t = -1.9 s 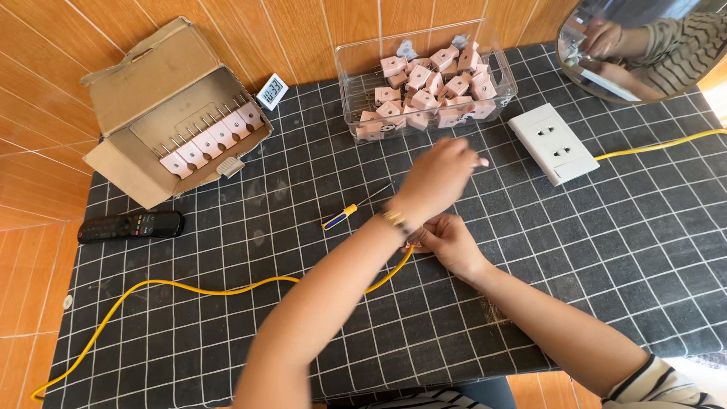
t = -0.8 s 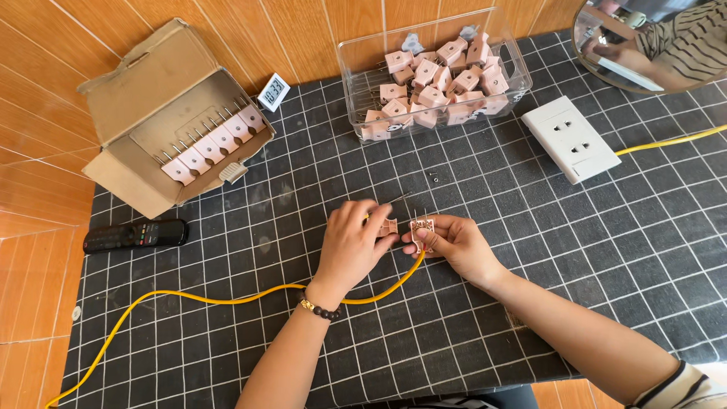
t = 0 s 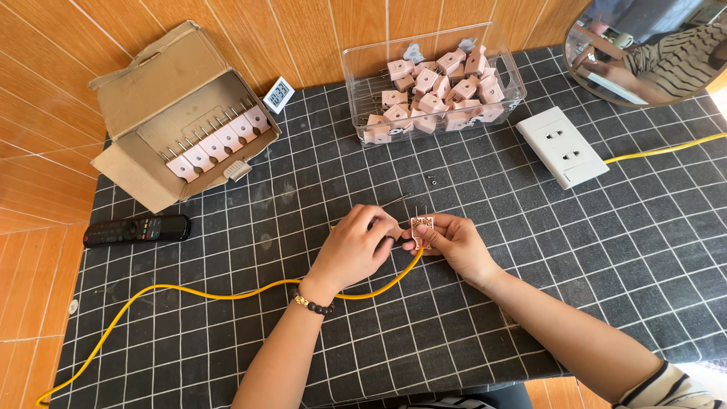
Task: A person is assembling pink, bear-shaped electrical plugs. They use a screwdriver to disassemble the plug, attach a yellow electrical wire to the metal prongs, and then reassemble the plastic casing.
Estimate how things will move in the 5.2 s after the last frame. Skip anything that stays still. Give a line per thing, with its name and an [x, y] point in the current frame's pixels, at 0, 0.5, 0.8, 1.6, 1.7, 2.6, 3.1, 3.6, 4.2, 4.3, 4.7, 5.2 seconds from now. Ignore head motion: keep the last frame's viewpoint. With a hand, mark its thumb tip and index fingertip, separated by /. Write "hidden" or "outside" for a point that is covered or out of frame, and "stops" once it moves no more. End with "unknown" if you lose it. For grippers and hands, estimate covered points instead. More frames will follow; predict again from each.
pink plug body with prongs: [423, 231] [423, 231] [423, 232] [423, 235] [423, 235] [427, 228] [408, 228] [405, 225] stops
pink plug cover: [398, 241] [399, 221] [374, 217] [422, 236] [422, 236] [427, 228] [408, 228] [405, 225] stops
left hand: [386, 240]/[390, 230] [397, 243]/[403, 225] [388, 227]/[390, 222] [423, 251]/[429, 238] [424, 251]/[429, 236] [426, 247]/[430, 236] [400, 219]/[403, 217] [399, 216]/[401, 215] stops
right hand: [416, 225]/[407, 221] [413, 226]/[405, 219] [417, 227]/[406, 222] [415, 232]/[409, 222] [416, 232]/[408, 219] [414, 237]/[408, 212] [416, 232]/[423, 193] [429, 181]/[430, 173] [434, 178]/[438, 180] [434, 175]/[437, 178] [407, 216]/[406, 213] [405, 224]/[413, 207]

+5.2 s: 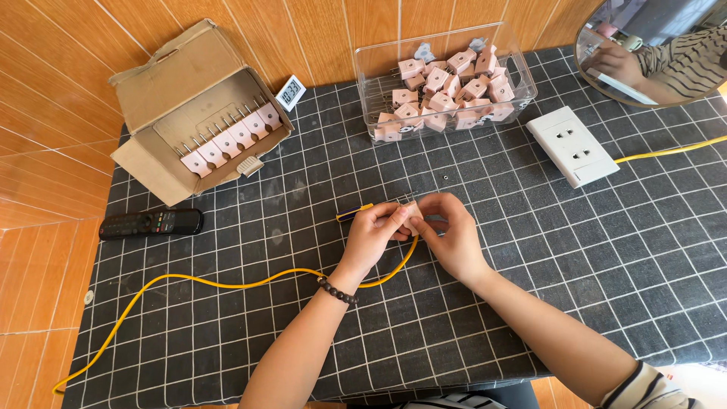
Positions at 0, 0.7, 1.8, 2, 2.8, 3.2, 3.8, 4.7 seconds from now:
pink plug body with prongs: [412, 217] [412, 219] [415, 222] [418, 225] [415, 210] [456, 176] [451, 178] [448, 183]
yellow-handled screwdriver: [365, 208] [365, 208] [365, 208] [365, 208] [363, 207] [370, 197] [396, 219] [399, 216]
yellow electrical wire: [236, 286] [237, 284] [236, 283] [236, 284] [235, 278] [253, 286] stops
left hand: [408, 209]/[410, 208] [406, 210]/[409, 209] [408, 213]/[413, 213] [409, 215]/[413, 216] [401, 211]/[394, 201] [360, 195]/[366, 191] [397, 221]/[395, 213] [398, 219]/[400, 210]
right hand: [415, 220]/[423, 204] [455, 191]/[452, 181] [422, 209]/[416, 216] [420, 212]/[413, 219] [410, 226]/[412, 211] [446, 188]/[451, 182] [443, 191]/[448, 184] [442, 195]/[457, 185]

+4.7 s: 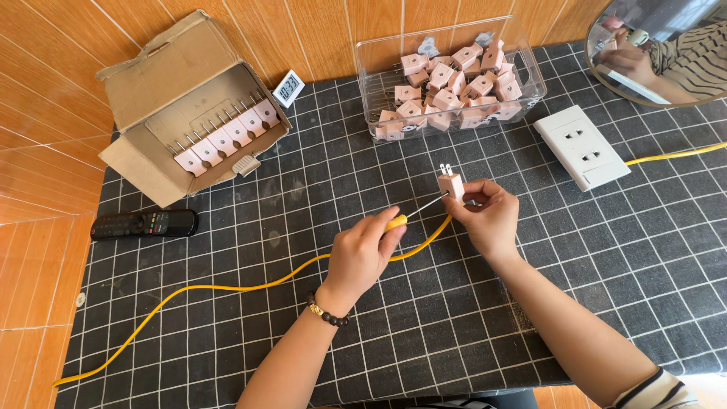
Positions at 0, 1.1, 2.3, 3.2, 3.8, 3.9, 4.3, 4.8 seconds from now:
left hand: [399, 225]/[401, 216] [400, 224]/[407, 214] [395, 223]/[391, 207] [390, 220]/[386, 204] [392, 217]/[403, 217] [397, 225]/[402, 212] [400, 226]/[419, 229] [405, 234]/[411, 224]

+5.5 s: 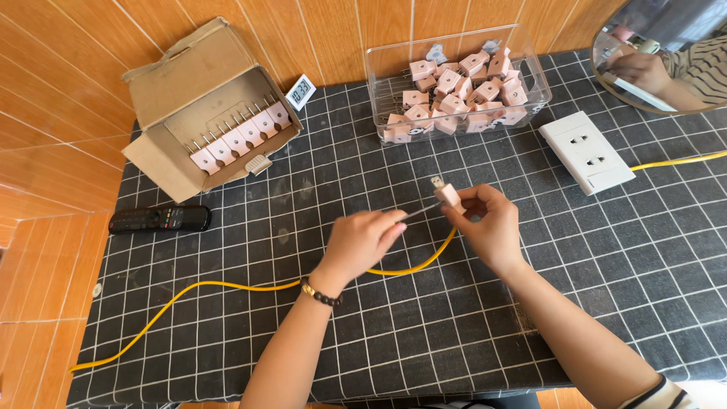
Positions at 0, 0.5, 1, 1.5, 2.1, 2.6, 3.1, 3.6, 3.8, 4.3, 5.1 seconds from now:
pink plug body with prongs: [448, 195] [449, 196] [438, 230] [431, 245] [409, 230] [409, 225] [413, 219] stops
yellow-handled screwdriver: [403, 217] [350, 199] stops
white power socket with yellow cord: [586, 152] [586, 152] [586, 152] [583, 149] [434, 234] [433, 232] [435, 220] stops
yellow electrical wire: [259, 289] [262, 287] [245, 256] [233, 264] [219, 252] [221, 254] [223, 247] stops
left hand: [402, 228]/[407, 216] [424, 238]/[431, 222] [437, 253]/[427, 222] [438, 259]/[432, 240] [420, 239]/[411, 225] [426, 233]/[413, 223] [426, 248]/[414, 193] [425, 250]/[415, 195] [426, 249]/[415, 192] [426, 249]/[413, 191] [426, 248]/[417, 195]
right hand: [441, 211]/[453, 198] [453, 192]/[450, 186] [440, 220]/[431, 216] [549, 159]/[621, 133] [428, 267]/[419, 209] [422, 270]/[417, 208] [433, 254]/[442, 178] [432, 253]/[433, 190] [432, 253]/[433, 188] [432, 253]/[434, 187] [432, 253]/[431, 195]

